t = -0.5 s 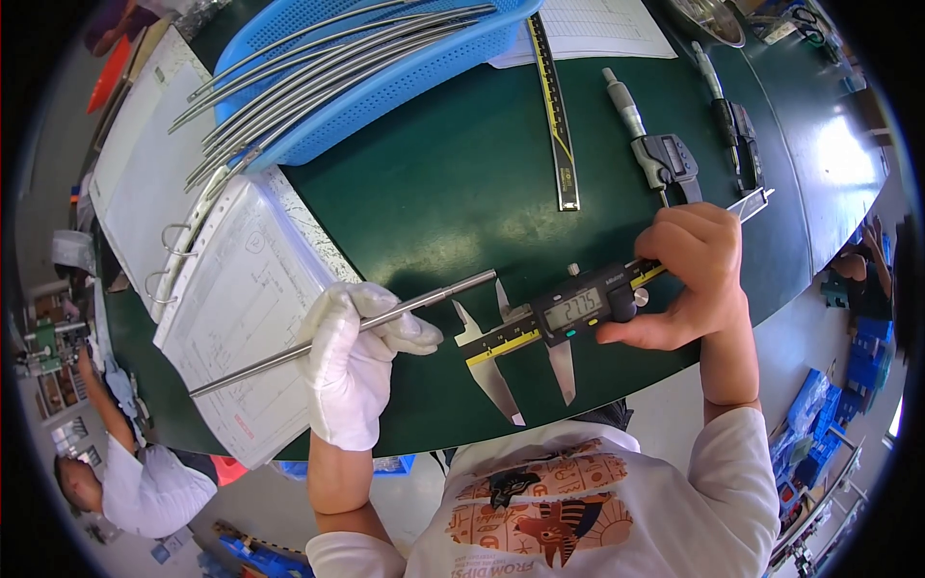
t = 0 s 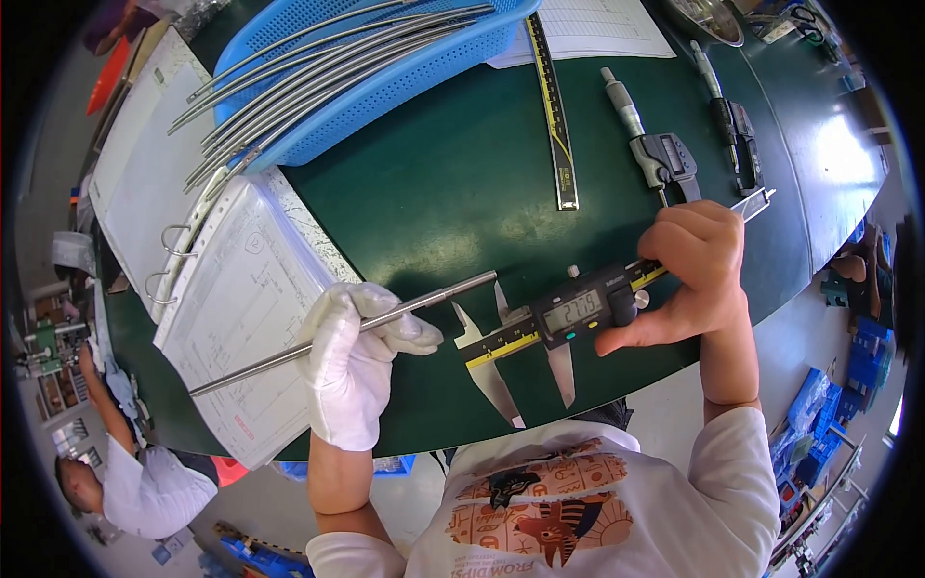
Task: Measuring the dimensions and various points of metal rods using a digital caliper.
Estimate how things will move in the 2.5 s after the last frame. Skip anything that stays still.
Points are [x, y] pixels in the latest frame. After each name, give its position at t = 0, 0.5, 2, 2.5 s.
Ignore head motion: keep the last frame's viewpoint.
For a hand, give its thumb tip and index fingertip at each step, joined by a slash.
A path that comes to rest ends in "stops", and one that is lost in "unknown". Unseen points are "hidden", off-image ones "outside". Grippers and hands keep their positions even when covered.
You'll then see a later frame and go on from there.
right hand: [601, 332]/[667, 263] [601, 334]/[667, 261] [606, 320]/[654, 266] [608, 311]/[651, 256]

